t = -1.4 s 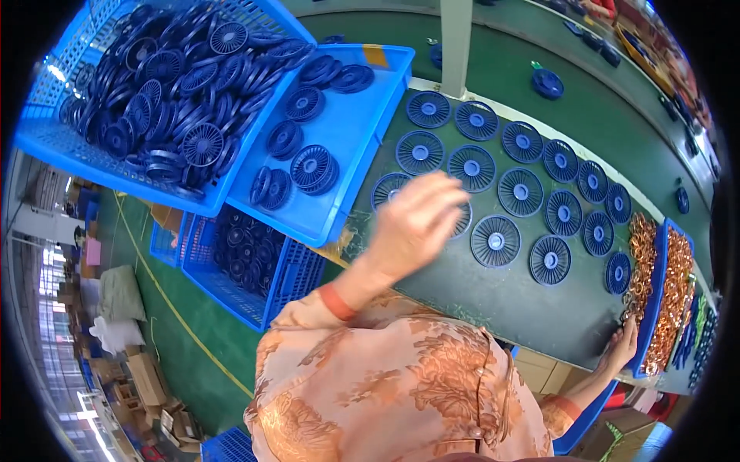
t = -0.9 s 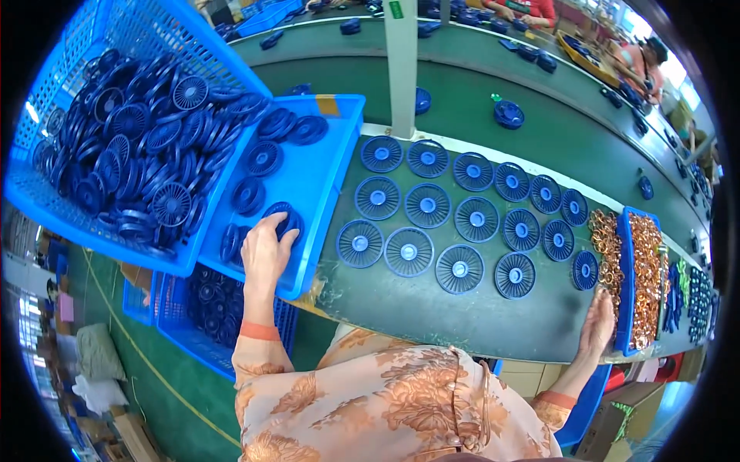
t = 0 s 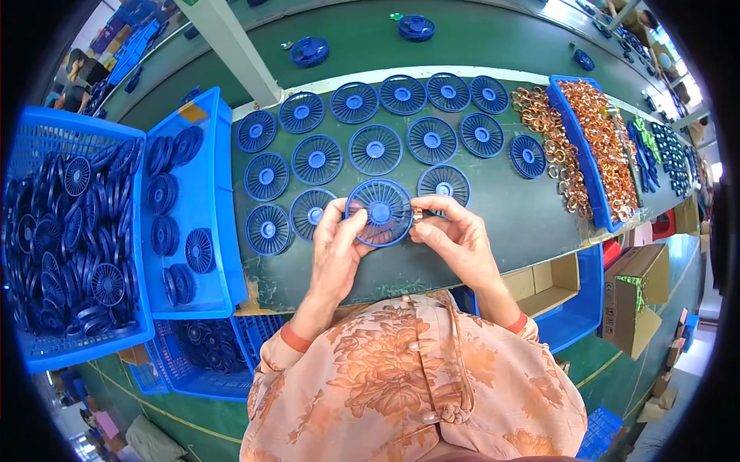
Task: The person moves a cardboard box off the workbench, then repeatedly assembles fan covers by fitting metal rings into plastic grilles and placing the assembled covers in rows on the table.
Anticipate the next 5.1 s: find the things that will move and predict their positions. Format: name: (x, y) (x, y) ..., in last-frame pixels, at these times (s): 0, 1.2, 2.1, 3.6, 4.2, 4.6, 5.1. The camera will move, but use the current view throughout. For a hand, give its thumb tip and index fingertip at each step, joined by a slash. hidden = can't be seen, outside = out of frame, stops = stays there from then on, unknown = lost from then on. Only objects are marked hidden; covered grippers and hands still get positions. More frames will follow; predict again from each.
blue plastic fan grille: (379, 213) (386, 225) (393, 228) (490, 176) stops
blue plastic fan grille: (200, 249) (200, 249) (200, 249) (200, 249) (201, 246) (202, 244) (185, 254)
copper-colored metal ring: hidden hidden hidden hidden hidden (538, 173) (433, 208)
left hand: (359, 212)/(363, 206) (372, 220)/(382, 216) (382, 222)/(390, 218) (389, 240)/(380, 207) (316, 227)/(303, 202) (215, 245)/(185, 235) (201, 249)/(185, 251)
right hand: (419, 228)/(412, 204) (395, 237)/(397, 215) (400, 240)/(405, 220) (493, 206)/(489, 181) (556, 174)/(562, 171) (544, 178)/(541, 170) (429, 206)/(427, 196)

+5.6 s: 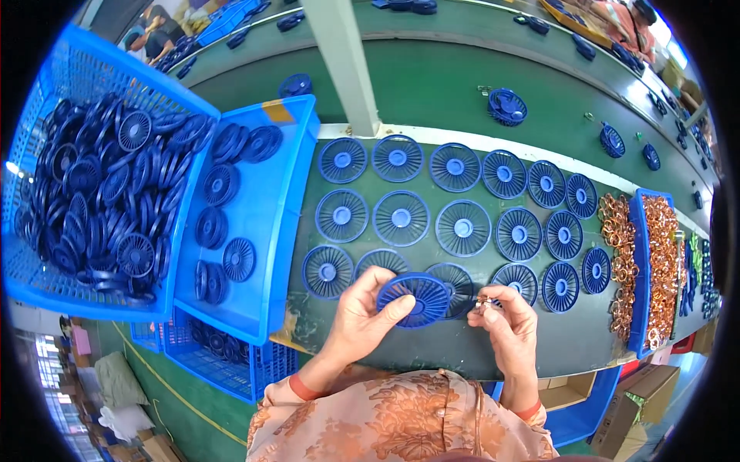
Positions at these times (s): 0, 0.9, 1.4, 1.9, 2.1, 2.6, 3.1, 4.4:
blue plastic fan grille: (414, 300) (446, 311) (437, 327) (455, 354) (463, 356) (463, 358) (452, 330) (466, 356)
copper-colored metal ring: (487, 305) (456, 321) (433, 319) (452, 341) (459, 349) (464, 353) hidden hidden
left hand: (410, 301)/(402, 287) (429, 301)/(442, 296) (427, 302)/(437, 304) (447, 338)/(455, 320) (452, 354)/(461, 322) (464, 364)/(476, 336) (454, 329)/(461, 305) (457, 359)/(463, 339)
right hand: (486, 311)/(483, 294) (456, 334)/(466, 312) (439, 334)/(443, 320) (447, 366)/(450, 350) (450, 374)/(455, 346) (468, 351)/(460, 328) (472, 338)/(488, 312) (459, 355)/(459, 347)

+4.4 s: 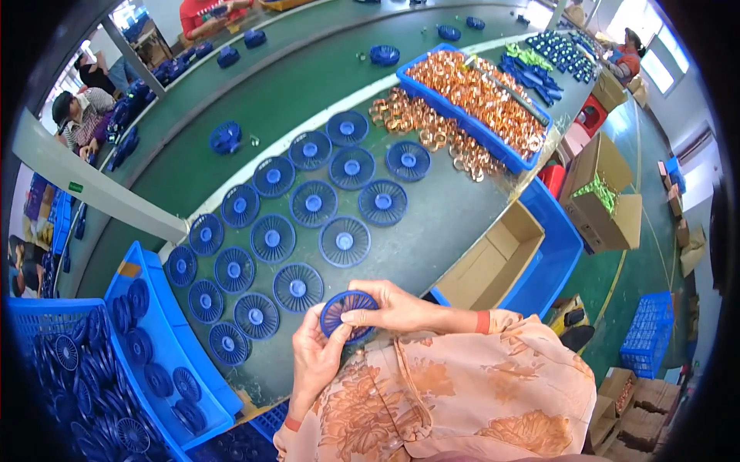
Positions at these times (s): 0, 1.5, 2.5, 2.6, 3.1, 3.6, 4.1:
blue plastic fan grille: (349, 316) (426, 195) stops
blue plastic fan grille: (186, 383) (186, 383) (190, 381) (266, 335) (307, 310) (313, 317) (331, 319)
copper-colored metal ring: hidden hidden (334, 287) (322, 293) (310, 311) (309, 316) (332, 320)
left hand: (350, 324)/(342, 307) (221, 345)/(205, 333) (195, 365)/(184, 365) (258, 335)/(249, 327) (290, 318)/(299, 307) (297, 313)/(310, 311) (327, 321)/(322, 305)
right hand: (345, 320)/(346, 314) (511, 166)/(513, 165) (337, 282)/(325, 272) (330, 294)/(316, 281) (321, 316)/(304, 299) (323, 324)/(308, 311) (333, 324)/(315, 290)

